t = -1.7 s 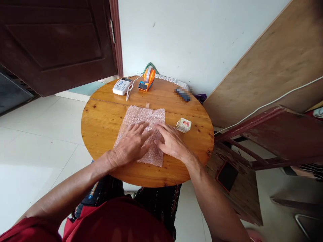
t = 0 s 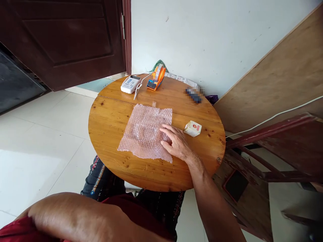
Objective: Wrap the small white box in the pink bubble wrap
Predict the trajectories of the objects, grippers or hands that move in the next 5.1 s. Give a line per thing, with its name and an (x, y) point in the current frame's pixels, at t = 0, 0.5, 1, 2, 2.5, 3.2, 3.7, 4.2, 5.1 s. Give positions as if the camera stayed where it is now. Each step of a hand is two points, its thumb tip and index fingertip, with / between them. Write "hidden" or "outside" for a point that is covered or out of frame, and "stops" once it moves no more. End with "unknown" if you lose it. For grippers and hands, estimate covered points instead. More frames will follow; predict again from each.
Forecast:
small white box with red label: (193, 128) (193, 128) (193, 128) (192, 128) (153, 122) (155, 127) (150, 128) stops
pink bubble wrap sheet: (147, 132) (147, 132) (147, 132) (147, 132) (147, 132) (147, 132) (147, 132) (147, 132) (151, 125)
right hand: (163, 141)/(157, 131) (163, 141)/(157, 130) (162, 141)/(157, 130) (189, 132)/(192, 122) (151, 121)/(152, 117) (156, 134)/(152, 120) (153, 134)/(148, 123) (153, 134)/(148, 121) (153, 129)/(151, 118)

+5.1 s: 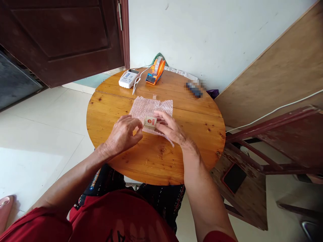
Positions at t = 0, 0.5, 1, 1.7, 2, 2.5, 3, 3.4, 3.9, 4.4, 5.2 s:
pink bubble wrap sheet: (150, 120) (152, 115) (151, 115) (153, 118) (153, 117) (153, 117) (153, 115) (151, 115) (147, 115) (145, 114) (152, 111)
left hand: (138, 128)/(140, 131) (146, 116)/(143, 115) (148, 120)/(145, 121) (147, 121)/(145, 122) (148, 121)/(147, 118) (147, 121)/(148, 118) (148, 121)/(148, 118) (150, 119)/(148, 118) (134, 118)/(136, 115) (133, 121)/(133, 121) (146, 128)/(145, 128)
right hand: (152, 124)/(151, 113) (156, 120)/(158, 122) (156, 121)/(158, 123) (157, 122)/(160, 125) (158, 120)/(161, 123) (161, 121)/(158, 120) (149, 129)/(143, 132) (151, 128)/(146, 125) (153, 127)/(145, 124) (151, 127)/(145, 126) (151, 125)/(148, 119)

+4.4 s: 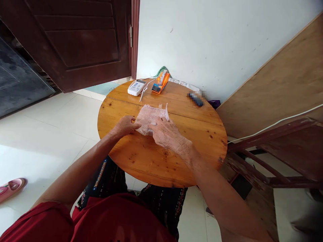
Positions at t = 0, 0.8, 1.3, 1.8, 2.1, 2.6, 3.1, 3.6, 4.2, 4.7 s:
small white box with red label: hidden hidden (163, 131) (163, 131) (160, 130) (158, 130) stops
pink bubble wrap sheet: (151, 119) (158, 116) (163, 123) (163, 123) (162, 122) (160, 119) (160, 119) (159, 121) stops
left hand: (140, 125)/(139, 125) (152, 131)/(151, 132) (154, 130)/(153, 131) (157, 129)/(157, 128) (157, 129)/(158, 129) (157, 131)/(161, 124) (156, 128)/(158, 120) (155, 131)/(160, 120) stops
right hand: (156, 131)/(150, 130) (157, 130)/(154, 124) (169, 130)/(167, 127) (168, 130)/(174, 119) (163, 124)/(166, 116) (161, 125)/(161, 118) (158, 134)/(157, 117) (171, 123)/(170, 115) (168, 116)/(167, 111) (159, 105)/(163, 108)

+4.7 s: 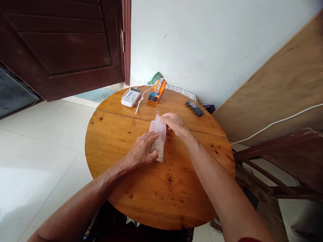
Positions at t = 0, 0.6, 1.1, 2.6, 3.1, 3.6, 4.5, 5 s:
small white box with red label: (157, 151) (157, 151) (157, 151) (155, 150) (155, 156) (153, 158) (156, 145) (157, 145)
pink bubble wrap sheet: (157, 138) (157, 138) (158, 138) (156, 145) (155, 154) (153, 158) (156, 144) (157, 142)
left hand: (154, 151)/(160, 136) (154, 151)/(158, 139) (153, 151)/(157, 134) (153, 149)/(150, 130) (153, 153)/(150, 147) (152, 156)/(153, 147) (151, 140)/(149, 142) (155, 146)/(155, 132)
right hand: (156, 118)/(160, 120) (157, 111)/(161, 118) (158, 127)/(158, 126) (160, 144)/(162, 145) (159, 158)/(157, 158) (159, 159)/(153, 159) (154, 155)/(155, 130) (158, 143)/(158, 128)

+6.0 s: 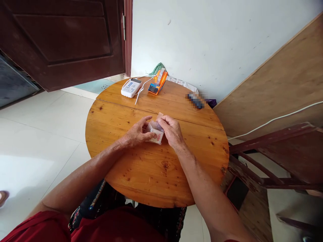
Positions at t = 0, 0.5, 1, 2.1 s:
left hand: (156, 135)/(153, 118) (153, 132)/(152, 120) stops
right hand: (156, 119)/(157, 124) (157, 123)/(155, 127) (157, 124)/(153, 127) (158, 131)/(152, 132)

